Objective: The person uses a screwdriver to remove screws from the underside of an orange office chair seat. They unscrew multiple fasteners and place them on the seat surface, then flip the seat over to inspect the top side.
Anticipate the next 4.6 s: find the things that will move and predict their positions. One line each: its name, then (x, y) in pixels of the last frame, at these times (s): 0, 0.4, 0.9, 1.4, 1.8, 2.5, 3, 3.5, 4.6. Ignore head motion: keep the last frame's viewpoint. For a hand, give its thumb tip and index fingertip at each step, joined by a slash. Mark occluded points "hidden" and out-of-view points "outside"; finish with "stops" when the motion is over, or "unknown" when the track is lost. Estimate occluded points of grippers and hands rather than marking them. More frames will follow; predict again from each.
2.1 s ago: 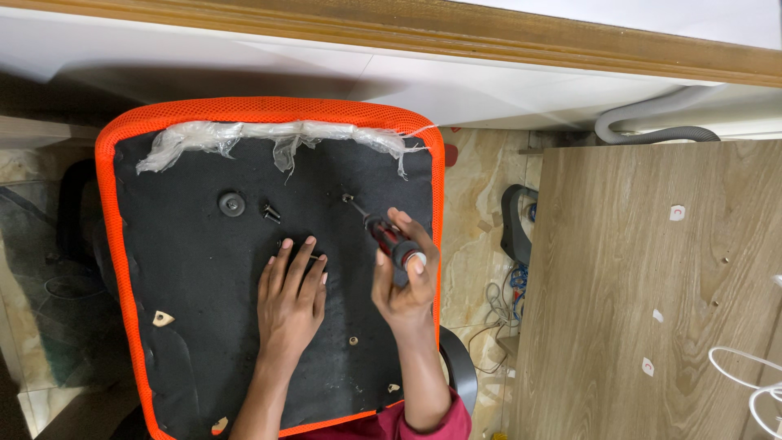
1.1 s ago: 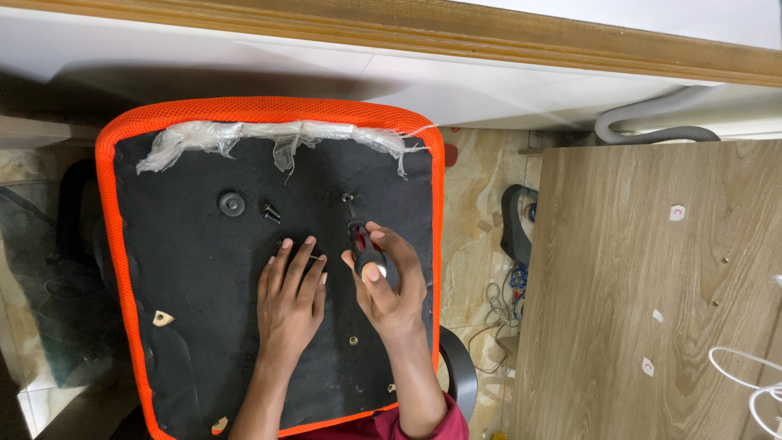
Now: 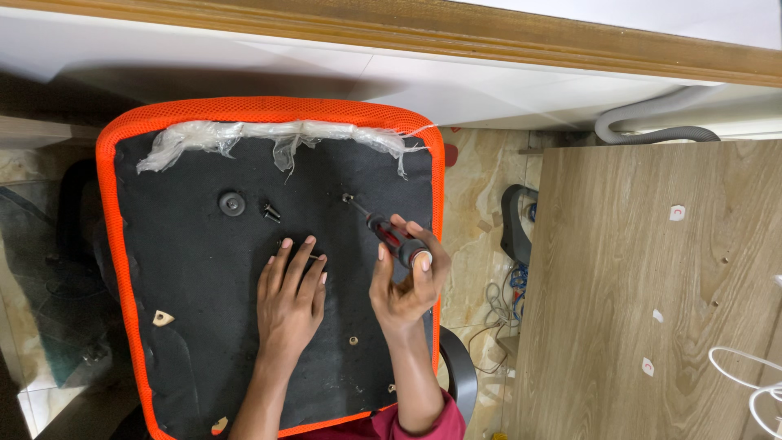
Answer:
red and black screwdriver: (391, 236) (396, 230) (383, 237) (366, 245) (367, 244) (360, 239) (353, 242) stops
orange chair seat with black underside: (276, 269) (276, 269) (276, 269) (274, 269) (270, 269) (262, 269) stops
right hand: (383, 243)/(424, 252) (396, 241)/(432, 240) (372, 244)/(399, 254) (353, 246)/(376, 263) (358, 247)/(380, 271) (352, 247)/(382, 255) (343, 247)/(369, 259) (344, 243)/(376, 252) (350, 248)/(375, 251)

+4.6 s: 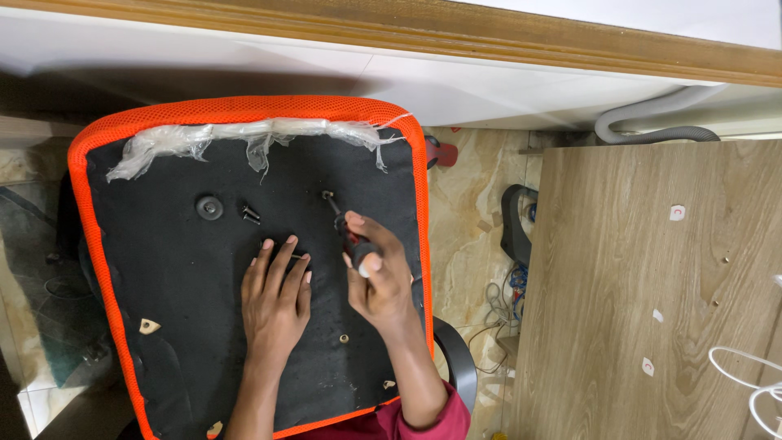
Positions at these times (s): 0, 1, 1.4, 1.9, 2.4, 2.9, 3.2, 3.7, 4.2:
red and black screwdriver: (351, 240) (332, 244) (327, 244) (332, 245) (339, 245) (350, 242) (348, 246) (359, 240) (370, 233)
left hand: (308, 276)/(305, 259) (310, 275)/(306, 258) (309, 277)/(306, 259) (308, 277)/(306, 259) (310, 276)/(306, 259) (309, 277)/(305, 260) (310, 276)/(306, 259) (310, 276)/(306, 260) (314, 266)/(304, 240)
right hand: (348, 248)/(371, 252) (322, 259)/(326, 265) (312, 261)/(314, 262) (324, 251)/(327, 260) (320, 243)/(338, 260) (334, 243)/(360, 260) (333, 246)/(355, 268) (353, 246)/(384, 262) (372, 243)/(400, 252)

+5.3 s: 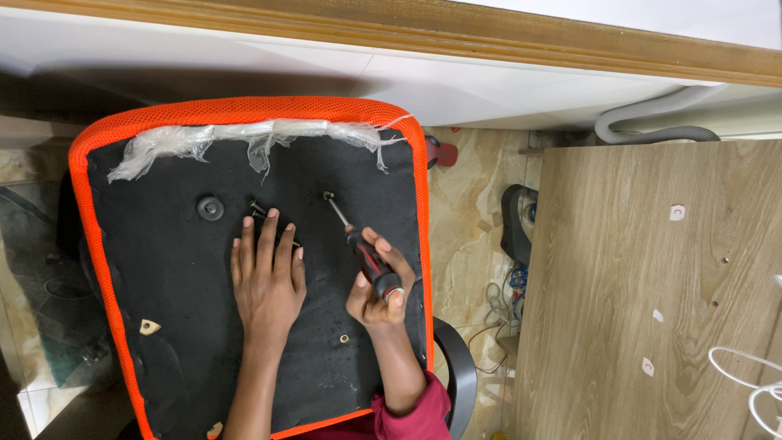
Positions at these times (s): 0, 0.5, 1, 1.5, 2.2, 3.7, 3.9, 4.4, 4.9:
red and black screwdriver: (368, 258) (370, 266) (344, 267) (333, 276) (363, 285) (367, 287) (361, 288) stops
orange chair seat with black underside: (259, 270) (256, 273) (229, 283) (220, 286) (247, 280) stops
left hand: (299, 250)/(289, 228) (299, 255)/(289, 232) (272, 262)/(259, 244) (262, 266)/(249, 247) (291, 266)/(280, 244) stops
right hand: (361, 268)/(394, 295) (363, 273)/(398, 312) (359, 276)/(374, 257) (333, 290)/(358, 271) (362, 302)/(391, 327) (361, 295)/(398, 338) (359, 301)/(394, 334) (355, 302)/(387, 342) (359, 292)/(396, 303)

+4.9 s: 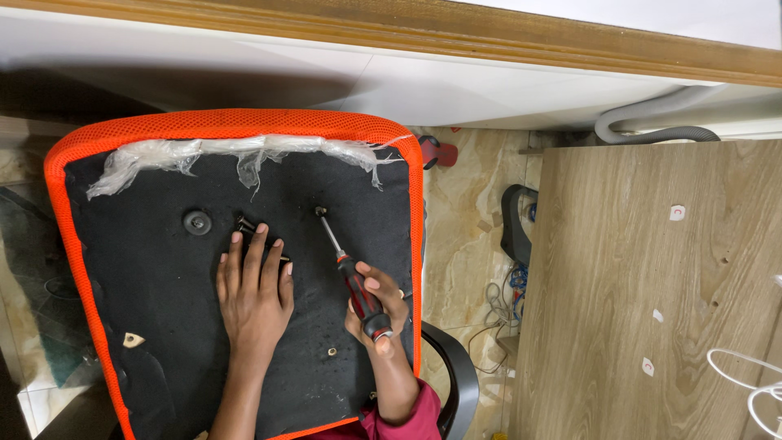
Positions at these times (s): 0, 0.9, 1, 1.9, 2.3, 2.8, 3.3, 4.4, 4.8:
right hand: (356, 292)/(393, 303) (354, 314)/(401, 306) (352, 303)/(388, 340) (355, 306)/(381, 337) (352, 303)/(386, 321) (351, 297)/(381, 340) (352, 295)/(388, 342) (354, 308)/(390, 298) (348, 313)/(371, 286)

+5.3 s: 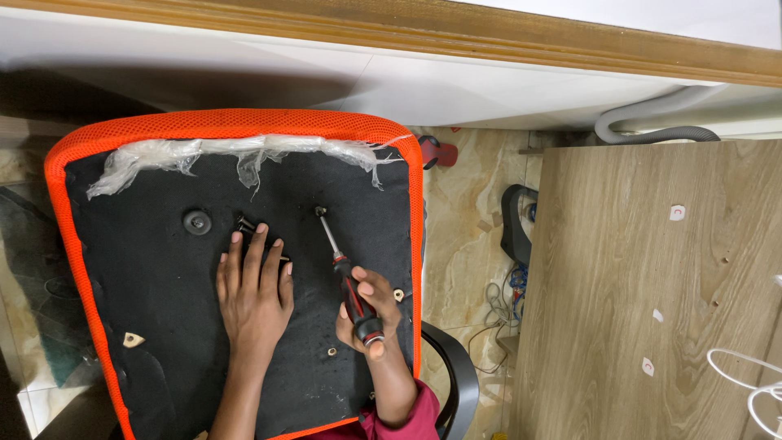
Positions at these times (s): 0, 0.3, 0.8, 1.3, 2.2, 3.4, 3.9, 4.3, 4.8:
right hand: (351, 298)/(378, 350) (347, 299)/(380, 346) (345, 299)/(378, 351) (352, 296)/(385, 347) (345, 296)/(375, 318) (351, 293)/(385, 346) (353, 299)/(383, 297) (354, 294)/(384, 342) (347, 296)/(374, 323)

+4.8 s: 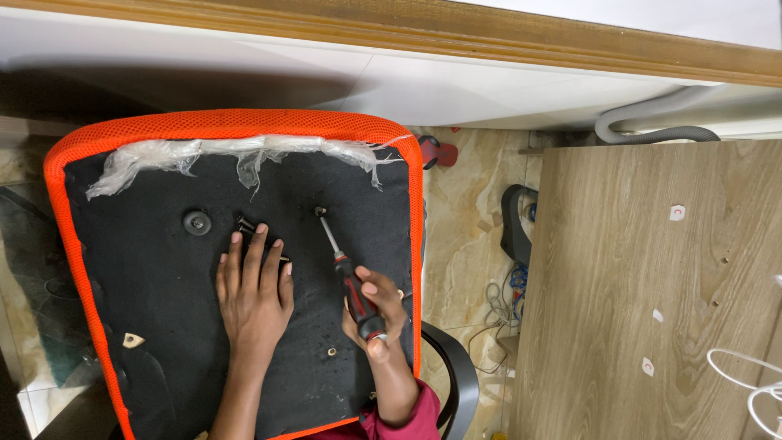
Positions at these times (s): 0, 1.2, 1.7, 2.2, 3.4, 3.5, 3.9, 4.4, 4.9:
right hand: (347, 296)/(374, 323) (345, 299)/(381, 345) (352, 295)/(379, 343) (352, 293)/(383, 344) (340, 292)/(362, 339) (335, 296)/(362, 347) (337, 295)/(367, 347) (348, 329)/(363, 298) (352, 303)/(384, 312)

